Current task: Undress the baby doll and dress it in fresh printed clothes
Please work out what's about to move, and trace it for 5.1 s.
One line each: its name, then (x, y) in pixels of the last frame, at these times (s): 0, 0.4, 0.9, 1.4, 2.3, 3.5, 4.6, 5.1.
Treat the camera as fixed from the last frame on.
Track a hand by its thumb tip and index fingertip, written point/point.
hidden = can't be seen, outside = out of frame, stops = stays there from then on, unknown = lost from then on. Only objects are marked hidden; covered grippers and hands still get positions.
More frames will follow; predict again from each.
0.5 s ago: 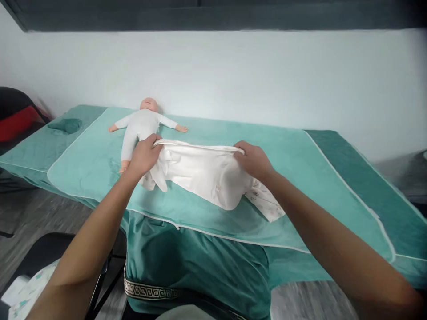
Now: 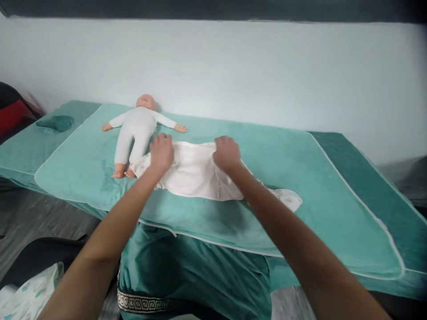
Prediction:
baby doll with white body: (138, 126) (138, 126) (138, 126) (138, 126) (138, 126) (138, 126) (139, 127) (172, 124)
white printed baby shirt: (197, 170) (196, 169) (200, 164) (208, 162) (201, 162) (202, 163) (215, 171) (215, 171)
left hand: (172, 149)/(173, 142) (185, 152)/(183, 144) (192, 144)/(187, 138) (206, 158)/(200, 149) (229, 171)/(228, 174) (227, 175)/(226, 165) (125, 128)/(132, 133) (156, 134)/(160, 132)
right hand: (216, 152)/(212, 146) (202, 153)/(206, 146) (208, 147)/(211, 141) (243, 158)/(245, 153) (262, 154)/(262, 144) (178, 154)/(174, 151) (141, 107)/(150, 112) (173, 90)/(178, 91)

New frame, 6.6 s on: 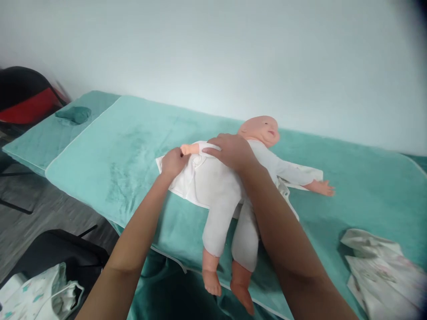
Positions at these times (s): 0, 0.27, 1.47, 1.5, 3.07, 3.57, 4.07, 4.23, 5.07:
baby doll with white body: (230, 182) (230, 182) (237, 176) (234, 175) (219, 181) (211, 167) (220, 184) stops
white printed baby shirt: (190, 180) (189, 177) (203, 166) (202, 165) (239, 187) (249, 189) (230, 171) (225, 173) (222, 170)
left hand: (187, 155)/(185, 157) (180, 146)/(179, 151) (215, 147)/(209, 150) (216, 146)/(210, 150) (263, 156)/(277, 152) (257, 158)/(264, 150) (241, 137)/(243, 137) (227, 139)/(228, 140) (159, 163)/(161, 150)
right hand: (206, 149)/(208, 147) (203, 152)/(209, 152) (257, 161)/(262, 150) (255, 162)/(260, 150) (270, 163)/(275, 169) (333, 156)/(295, 155) (265, 205)/(246, 177) (266, 200)/(246, 184) (246, 220)/(243, 214)

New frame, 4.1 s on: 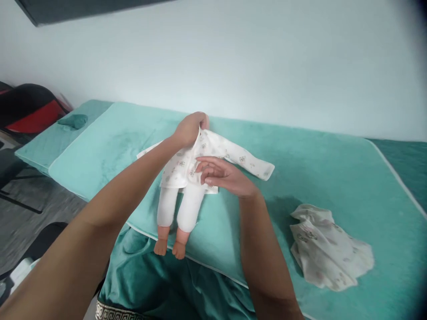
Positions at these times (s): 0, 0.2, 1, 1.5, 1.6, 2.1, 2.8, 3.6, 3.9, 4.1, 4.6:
baby doll with white body: (187, 173) (187, 173) (187, 173) (187, 173) (187, 173) (187, 173) (187, 173) (189, 157) (191, 149) (190, 149) (180, 156)
white printed baby shirt: (197, 160) (191, 163) (187, 163) (192, 161) (190, 162) (182, 164) (185, 164) (192, 149) (193, 141) (193, 141) (185, 145)
left hand: (203, 130)/(203, 131) (192, 133)/(192, 134) (143, 158)/(145, 147) (137, 155)/(140, 144) (142, 159)/(147, 147) (160, 172)/(166, 169) (159, 183)/(164, 176) (177, 157)/(177, 146) (178, 150)/(178, 141) (174, 151)/(176, 144) (158, 204)/(161, 193)
right hand: (206, 179)/(197, 160) (206, 176)/(198, 166) (204, 197)/(204, 193) (224, 217)/(234, 206) (211, 213)/(224, 199) (207, 201)/(208, 202) (213, 168)/(215, 170) (206, 164)/(214, 148) (209, 152)/(216, 141) (211, 155)/(216, 145) (244, 239)/(243, 224)

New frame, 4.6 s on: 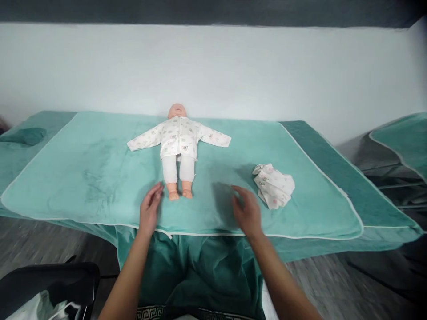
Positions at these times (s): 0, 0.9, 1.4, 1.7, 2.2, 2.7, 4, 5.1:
white printed baby pants: (274, 186) (183, 207) (137, 213) (143, 225) (167, 214) (163, 223) (184, 208) (174, 181)
left hand: (161, 194)/(161, 186) (170, 198)/(170, 177) (121, 190)/(132, 193) (137, 191)/(136, 193) (167, 221)/(172, 210) (165, 217)/(176, 200) (194, 202)/(200, 187) (170, 160)/(170, 160)
right hand: (234, 197)/(230, 188) (168, 187)/(183, 184) (151, 173)/(166, 172) (158, 205)/(157, 193) (166, 166)/(172, 172) (165, 175)/(161, 182) (201, 182)/(199, 183) (167, 165)/(179, 164)

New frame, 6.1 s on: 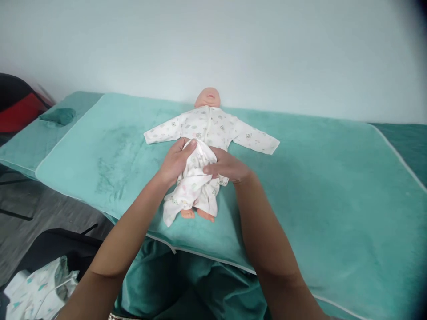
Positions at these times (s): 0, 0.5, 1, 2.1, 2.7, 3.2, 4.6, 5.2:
white printed baby pants: (193, 184) (199, 186) (199, 189) (195, 218) (191, 206) (185, 189) (186, 183) (189, 190)
left hand: (198, 140)/(193, 152) (200, 154)/(199, 155) (200, 161)/(200, 161) (163, 211)/(166, 204) (166, 178)/(173, 181) (174, 144)/(169, 158) (178, 169)/(171, 167) (190, 159)/(195, 148)
right hand: (199, 172)/(193, 163) (200, 165)/(195, 159) (201, 161)/(194, 153) (186, 195)/(188, 190) (182, 179)/(191, 180) (187, 179)/(185, 174) (186, 167)/(192, 168) (200, 160)/(207, 158)

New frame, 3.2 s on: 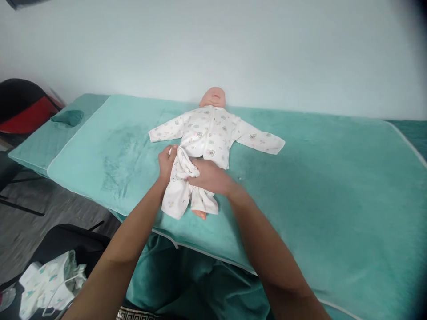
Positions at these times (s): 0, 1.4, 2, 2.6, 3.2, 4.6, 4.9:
white printed baby shirt: (208, 134) (208, 134) (208, 130) (232, 132) stops
white printed baby pants: (185, 187) (187, 181) (189, 188) (189, 188) (186, 187) (183, 171) (184, 169)
left hand: (176, 143)/(172, 157) (180, 167)/(173, 166) (192, 158)/(197, 147) (163, 151)/(162, 149) (176, 169)/(179, 167) (181, 141)/(180, 145) (183, 134)/(182, 138)
right hand: (188, 177)/(186, 173) (187, 166)/(193, 166) (201, 159)/(209, 157) (274, 164)/(276, 168) (217, 182)/(219, 180) (226, 159)/(228, 157) (227, 145)/(220, 139)

